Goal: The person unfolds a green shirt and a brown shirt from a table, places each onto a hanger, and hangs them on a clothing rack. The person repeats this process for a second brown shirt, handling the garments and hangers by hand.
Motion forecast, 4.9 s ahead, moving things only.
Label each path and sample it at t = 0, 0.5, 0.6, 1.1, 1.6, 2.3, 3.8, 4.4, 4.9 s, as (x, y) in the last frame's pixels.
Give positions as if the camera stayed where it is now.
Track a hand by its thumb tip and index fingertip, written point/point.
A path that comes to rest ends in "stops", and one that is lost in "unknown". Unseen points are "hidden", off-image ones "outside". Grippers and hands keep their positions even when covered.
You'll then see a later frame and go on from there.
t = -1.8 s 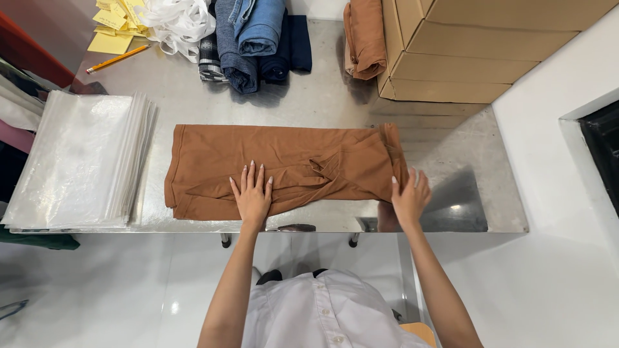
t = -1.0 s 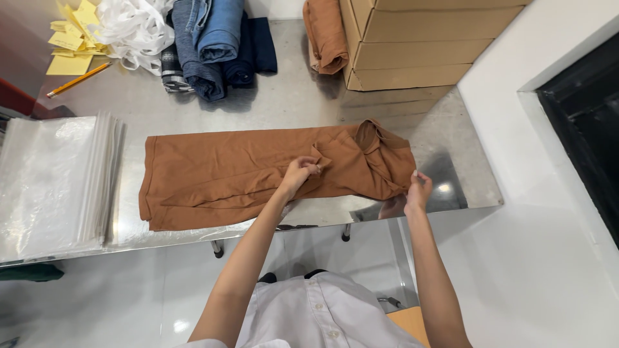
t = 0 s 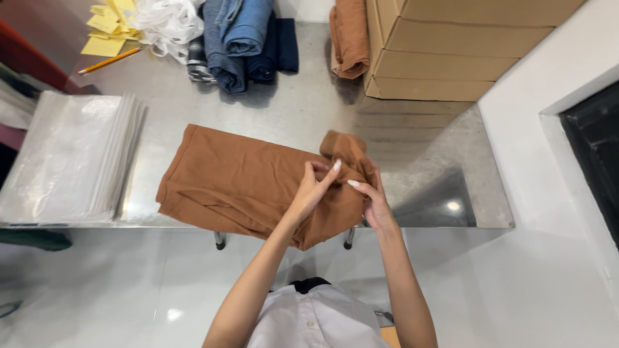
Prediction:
brown T-shirt: (280, 189) (236, 212) (221, 221) (175, 319) outside outside outside outside outside
left hand: (341, 166)/(327, 167) (279, 209)/(293, 214) (262, 227)/(272, 226) (186, 346)/(211, 335) outside outside outside outside outside
right hand: (351, 181)/(361, 158) (283, 203)/(299, 187) (266, 213)/(275, 201) (213, 306)/(217, 311) outside outside/(133, 332) outside outside outside

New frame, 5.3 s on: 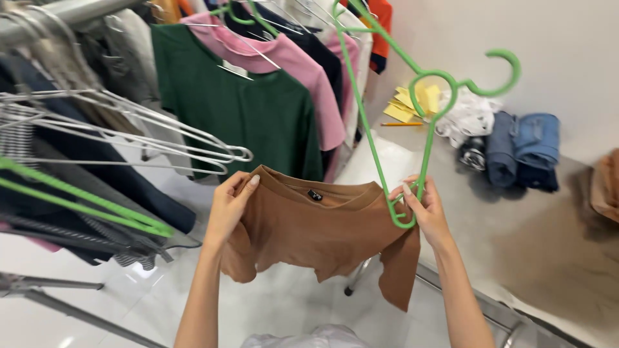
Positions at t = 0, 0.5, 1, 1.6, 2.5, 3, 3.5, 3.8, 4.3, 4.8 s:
brown T-shirt: (319, 230) (312, 241) (318, 242) (328, 237) (358, 248) (361, 256) (360, 244) (353, 242) (350, 235) (359, 249)
green plastic hanger: (401, 106) (424, 198) (408, 179) (395, 208) (380, 210) (391, 209) (387, 211) (382, 206) (363, 193) (373, 201)
left hand: (258, 179)/(260, 185) (343, 204)/(343, 200) (338, 198)/(338, 195) (350, 196)/(350, 193) (332, 215)/(341, 207) (323, 225)/(327, 212) (340, 189)/(335, 189) (338, 175)/(334, 176) (300, 167)/(297, 173) (315, 164)/(313, 169)
right hand: (402, 189)/(404, 181) (427, 208)/(429, 215) (420, 198)/(404, 209) (407, 212)/(389, 230) (400, 206)/(402, 221) (410, 207)/(410, 223) (406, 212)/(402, 228) (393, 210)/(390, 225) (389, 230)/(389, 220) (396, 215)/(399, 213)

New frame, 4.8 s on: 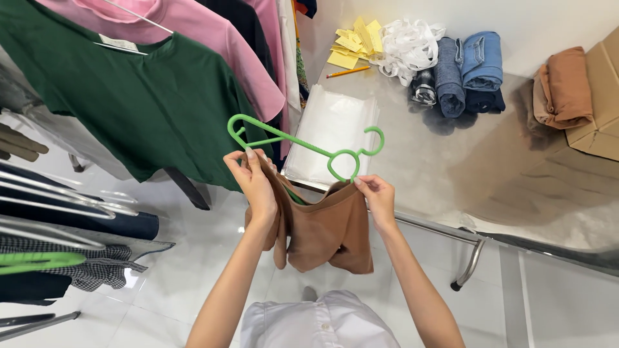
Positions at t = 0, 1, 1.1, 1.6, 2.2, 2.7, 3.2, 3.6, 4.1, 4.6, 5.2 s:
brown T-shirt: (319, 227) (319, 210) (321, 212) (333, 224) (299, 213) (266, 202) (239, 189) (230, 184) (223, 168) (154, 145) (137, 131)
green plastic hanger: (329, 169) (352, 162) (355, 161) (335, 175) (306, 160) (261, 149) (209, 122) (220, 119) (213, 105) (94, 35) (60, 20)
left hand: (247, 150)/(246, 155) (238, 139)/(232, 144) (247, 143)/(240, 149) (312, 176)/(307, 171) (252, 166)/(250, 162) (203, 162)/(201, 158) (144, 140)/(139, 138) (144, 125)/(145, 126) (113, 105)/(117, 100) (76, 81)/(44, 56) (86, 86)/(73, 73)
right hand: (353, 180)/(355, 177) (383, 153)/(377, 170) (385, 148)/(378, 163) (347, 160)/(347, 175) (360, 184)/(354, 178) (339, 166)/(332, 166) (324, 131)/(320, 142) (265, 131)/(270, 134) (232, 115)/(244, 123) (124, 56)/(135, 66) (99, 37)/(96, 27)

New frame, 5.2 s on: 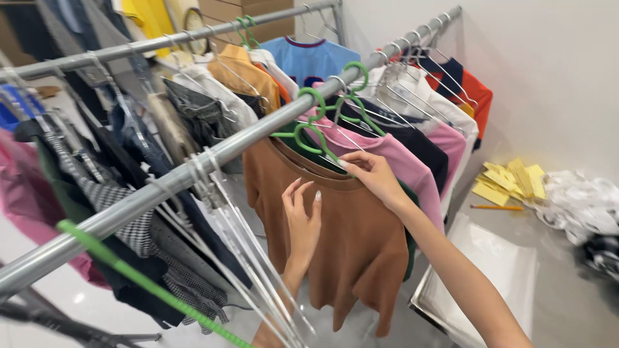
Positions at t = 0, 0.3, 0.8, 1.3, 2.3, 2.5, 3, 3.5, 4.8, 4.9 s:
brown T-shirt: (334, 237) (362, 311) stops
left hand: (318, 195)/(312, 183) (343, 213)/(345, 211) (512, 273)/(506, 266) outside outside outside outside outside outside outside
right hand: (342, 166)/(340, 157) (400, 200)/(398, 188) outside outside outside outside outside outside outside outside

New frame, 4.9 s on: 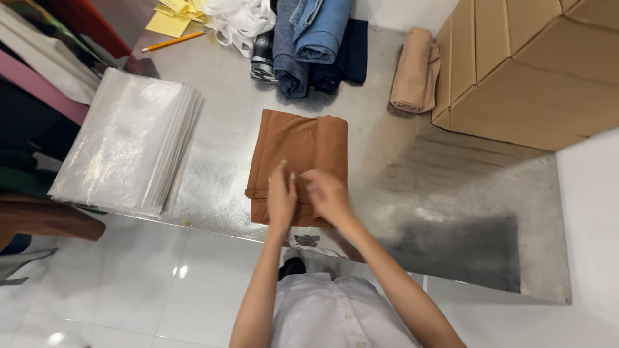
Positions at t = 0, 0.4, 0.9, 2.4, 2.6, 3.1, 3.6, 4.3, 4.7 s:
brown T-shirt: (300, 164) (316, 173) (344, 176) (362, 199) (348, 208) (283, 239) outside outside outside
left hand: (292, 176)/(284, 161) (303, 191)/(296, 175) (306, 191)/(301, 176) (350, 217)/(340, 219) (330, 234)/(323, 245) (263, 256)/(262, 254) (195, 341)/(201, 317) outside outside
right hand: (311, 189)/(302, 174) (353, 193)/(352, 185) (360, 192)/(361, 174) (466, 213)/(492, 199) (446, 208)/(458, 193) (345, 210)/(347, 196) outside/(185, 342) (137, 320)/(145, 313) outside

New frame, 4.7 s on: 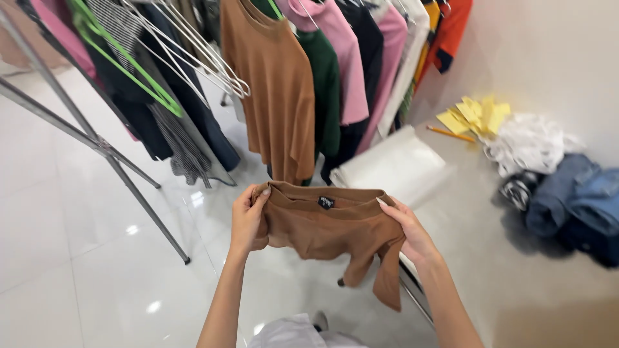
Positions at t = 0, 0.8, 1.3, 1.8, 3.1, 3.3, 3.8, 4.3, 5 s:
brown T-shirt: (329, 232) (264, 182) (242, 147) (238, 139) (341, 300) (355, 333) (375, 344) (379, 347) outside
white wire hanger: hidden (201, 36) (188, 36) (198, 28) (402, 252) (440, 293) outside outside outside
left hand: (268, 190)/(271, 196) (229, 125)/(235, 133) (247, 116)/(252, 120) (244, 109)/(246, 119) (358, 259)/(343, 263) (374, 273)/(371, 276) (373, 259)/(363, 272) (371, 254)/(361, 268) (365, 242)/(358, 256)
right hand: (378, 202)/(373, 201) (307, 122)/(304, 121) (237, 86)/(233, 88) (248, 81)/(246, 94) (464, 288)/(423, 277) (496, 328)/(467, 319) outside outside outside

